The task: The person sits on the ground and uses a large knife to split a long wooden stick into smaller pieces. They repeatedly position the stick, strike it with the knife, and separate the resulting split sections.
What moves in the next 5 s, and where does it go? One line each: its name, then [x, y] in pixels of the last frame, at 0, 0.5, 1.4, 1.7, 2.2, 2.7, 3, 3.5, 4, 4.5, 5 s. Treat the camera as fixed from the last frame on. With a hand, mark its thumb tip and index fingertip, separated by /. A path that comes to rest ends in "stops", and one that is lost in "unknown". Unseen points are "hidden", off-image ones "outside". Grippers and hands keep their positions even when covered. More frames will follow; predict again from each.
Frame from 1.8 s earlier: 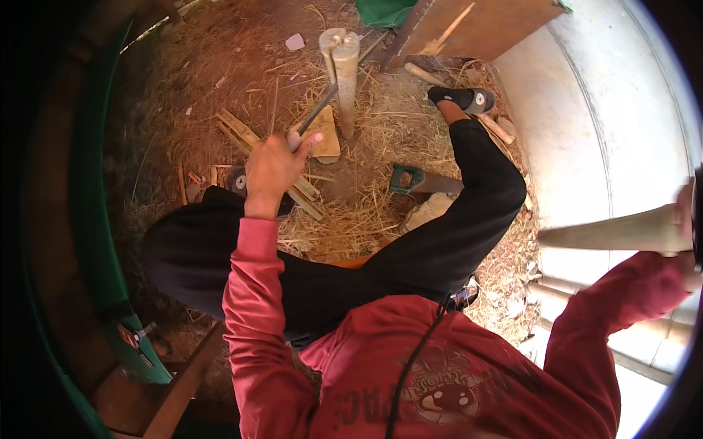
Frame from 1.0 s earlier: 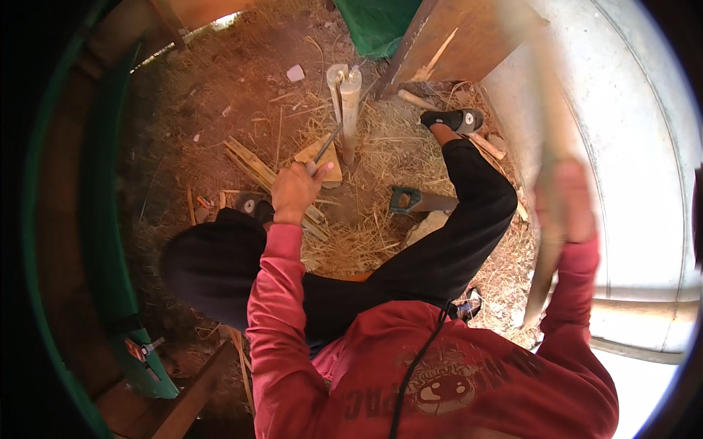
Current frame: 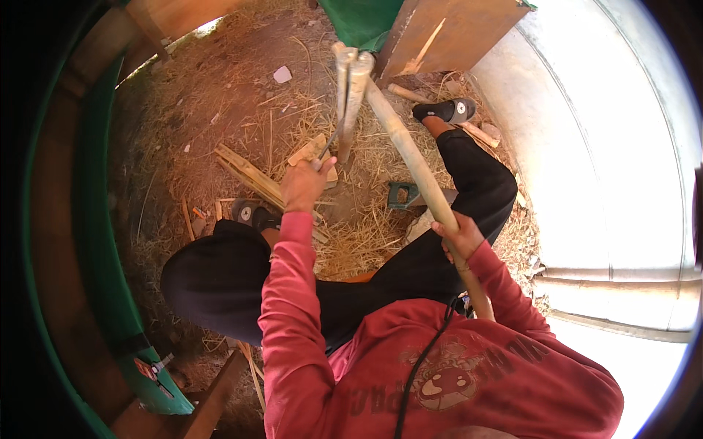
machete: [332, 138] [332, 144] [335, 148] [338, 156] [334, 138] [327, 147] [318, 150] [323, 145] [320, 140] [267, 110] [261, 115]
long bamboo pole: [415, 162] [588, 170] [580, 165] [420, 168] [429, 150] [517, 212] [407, 181] [562, 173] [424, 171] [399, 176] [384, 120]
thick short bamboo section: [350, 104] [352, 107] [356, 112] [373, 120] [356, 102] [351, 116] [328, 111] [338, 115] [334, 102] [302, 64] [261, 86]
left hand: [334, 160]/[311, 175] [331, 168]/[308, 181] [333, 172]/[314, 181] [330, 175]/[312, 182] [328, 163]/[306, 165] [322, 171]/[299, 175] [316, 173]/[297, 178] [320, 164]/[300, 172] [316, 164]/[294, 167] [266, 139]/[232, 138] [246, 146]/[229, 148]
right hand: [437, 220]/[441, 223] [549, 128]/[528, 134] [619, 122]/[596, 118] [437, 231]/[443, 235] [458, 234]/[457, 223] [516, 190]/[514, 193] [436, 250]/[439, 251] [555, 124]/[547, 124] [472, 247]/[458, 240] [436, 273]/[440, 275] [426, 265]/[427, 252]

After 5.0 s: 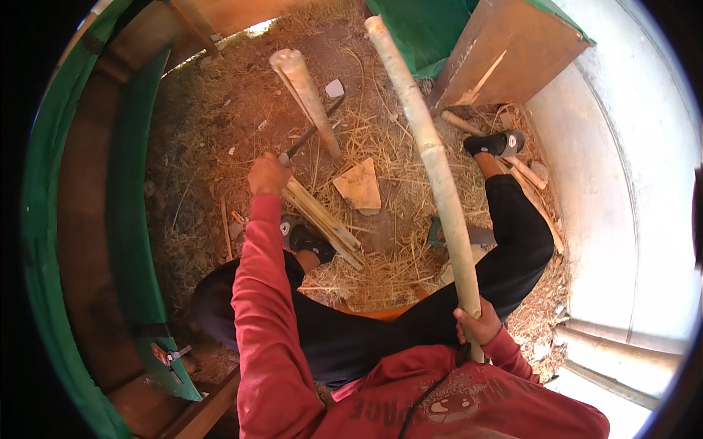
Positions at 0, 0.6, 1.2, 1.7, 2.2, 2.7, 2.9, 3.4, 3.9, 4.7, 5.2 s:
machete: [308, 134] [314, 141] [279, 117] [282, 122] [294, 145] [325, 166] [291, 160] [278, 164] [270, 167] [274, 192] [310, 164]
long bamboo pole: [434, 159] [545, 149] [439, 137] [381, 136] [431, 116] [417, 141] [423, 126] [353, 186] [408, 100] [356, 160] [379, 135]
thick short bamboo section: [310, 104] [339, 105] [283, 91] [285, 98] [315, 109] [363, 128] [293, 118] [264, 134] [252, 139] [248, 154] [251, 248]
left hand: [290, 165]/[272, 164] [296, 162]/[281, 159] [255, 140]/[245, 144] [259, 138]/[246, 139] [268, 152]/[261, 150] [299, 184]/[291, 182] [280, 199]/[273, 199] [272, 210]/[269, 212] [269, 213]/[263, 215] [277, 221]/[274, 224] [300, 201]/[293, 204]
right hand: [452, 315]/[456, 301] [509, 263]/[515, 233] unknown

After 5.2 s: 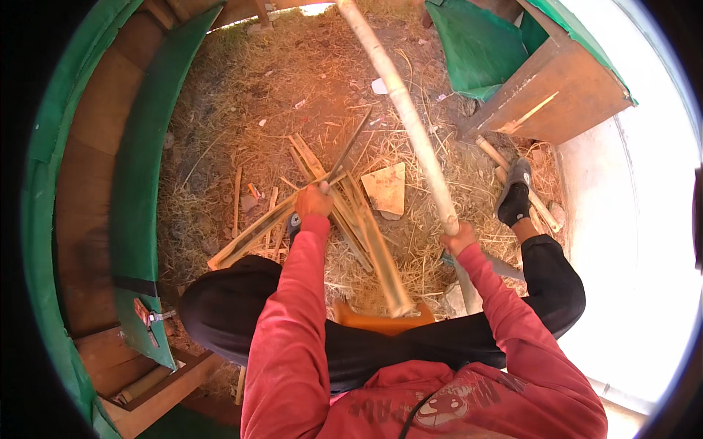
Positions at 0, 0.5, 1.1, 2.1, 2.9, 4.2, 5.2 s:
machete: [345, 154] [298, 177] [291, 132] [279, 178] [274, 107] [359, 100] [434, 120]
long bamboo pole: [421, 143] [415, 167] [427, 173] stops
thick short bamboo section: [264, 225] [305, 192] [304, 148] [315, 212] [372, 222] stops
split bamboo half: [377, 244] [369, 226] [359, 178] [385, 229] stops
short bamboo section: hidden hidden hidden [528, 229] [553, 172] [375, 157] [357, 132]
left hand: [326, 189]/[318, 190] [288, 210]/[273, 210] [285, 182]/[269, 180] [299, 207]/[290, 209] [294, 153]/[287, 164] [395, 180]/[383, 163] [371, 133]/[355, 123]
right hand: [442, 236]/[446, 234] [420, 248]/[438, 227] [377, 240]/[391, 219] [518, 223]/[527, 214] [556, 200]/[565, 188] [350, 136]/[351, 146] [453, 207]/[458, 194]

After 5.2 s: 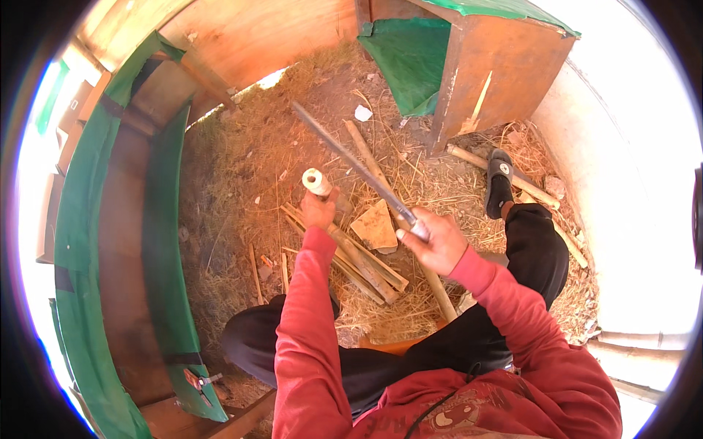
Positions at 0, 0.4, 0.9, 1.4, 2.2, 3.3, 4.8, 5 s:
machete: [360, 168] [339, 188] [326, 184] [334, 189] [328, 193] [323, 179] [282, 163] [300, 163]
long bamboo pole: [392, 201] [392, 201] [392, 201] [392, 201] [392, 201] [392, 201] [642, 100] [433, 190]
short bamboo section: [325, 191] [325, 191] [331, 190] [337, 194] [339, 194] [329, 191] [312, 186] [326, 183]
left hand: [337, 189]/[322, 184] [337, 191]/[319, 178] [342, 191]/[324, 177] [346, 195]/[329, 179] [345, 197]/[331, 181] [337, 221]/[337, 218] [267, 222]/[260, 212] [276, 227]/[267, 218]
right hand: [402, 235]/[405, 222] [381, 241]/[387, 229] [371, 238]/[372, 230] [381, 233]/[384, 229] [373, 241]/[371, 242] [349, 225]/[351, 218] [596, 164]/[578, 168] [476, 310]/[488, 308]

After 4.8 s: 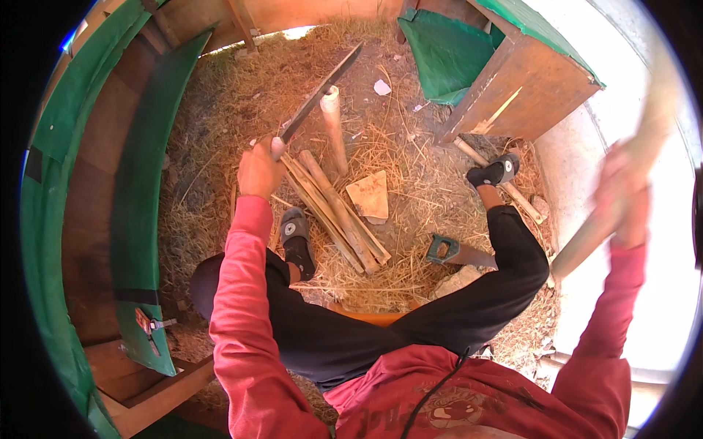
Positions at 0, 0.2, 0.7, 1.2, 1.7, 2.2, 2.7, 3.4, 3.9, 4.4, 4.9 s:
machete: [313, 101] [330, 107] [321, 113] [307, 113] [305, 117] [304, 116] [321, 112] [321, 124] [322, 126] [326, 125] [339, 148]
long bamboo pole: [648, 143] [452, 167] [432, 171] [638, 217] [478, 136] [636, 202] [508, 158] [441, 194] [544, 163] [611, 197] [439, 192]
short bamboo section: [335, 132] [349, 134] [342, 138] [336, 142] [332, 143] [331, 147] [338, 141] [345, 143] [338, 141] [344, 139] [351, 143]
left hand: [278, 155]/[274, 144] [286, 163]/[278, 153] [286, 155]/[276, 155] [271, 162]/[261, 166] [263, 165]/[254, 169] [269, 147]/[258, 156] [290, 172]/[282, 163] [290, 162]/[282, 155] [300, 177]/[289, 173] [300, 179]/[292, 172] [320, 185]/[310, 187]
right hand: [607, 173]/[591, 173] [474, 285]/[483, 287] [469, 304]/[471, 284] [594, 235]/[585, 230] [484, 274]/[486, 253] [637, 173]/[627, 174] [513, 274]/[514, 255] [477, 272]/[483, 276] [542, 240]/[552, 217] [508, 242]/[510, 247] [459, 273]/[462, 272]

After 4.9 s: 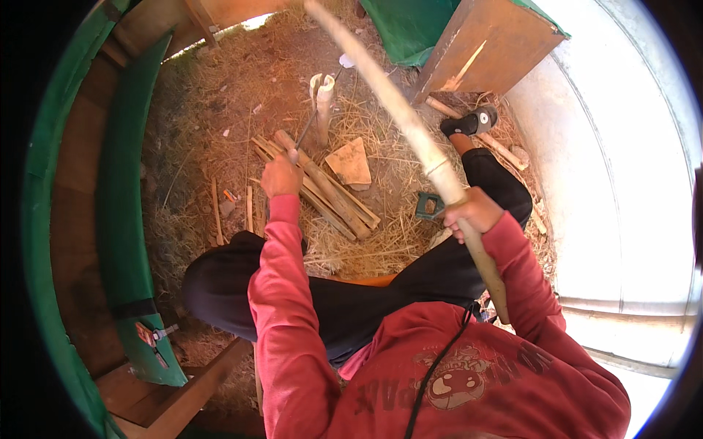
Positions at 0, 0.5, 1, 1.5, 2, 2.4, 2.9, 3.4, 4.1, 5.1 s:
machete: [310, 121] [305, 118] [307, 133] [282, 113] [295, 105] [289, 99] [322, 138] [267, 134] [233, 65] [210, 70]
long bamboo pole: [417, 137] [413, 161] [410, 177] [390, 154] [556, 57] [405, 61] [340, 150] [363, 155] stops
short bamboo section: [322, 110] [317, 108] [313, 109] [284, 92] [304, 85] [297, 77] [327, 191] stops
short bamboo section: hidden hidden [514, 181] [514, 181] [514, 181] [514, 181] [514, 181] [514, 181] [518, 200] [304, 73]
left hand: [296, 159]/[286, 164] [290, 159]/[279, 163] [297, 167]/[288, 171] [266, 150]/[257, 146] [276, 136]/[265, 138] [268, 126]/[259, 126] [303, 160]/[295, 165] [237, 143]/[224, 152] [246, 118]/[236, 125] [240, 118]/[233, 131]

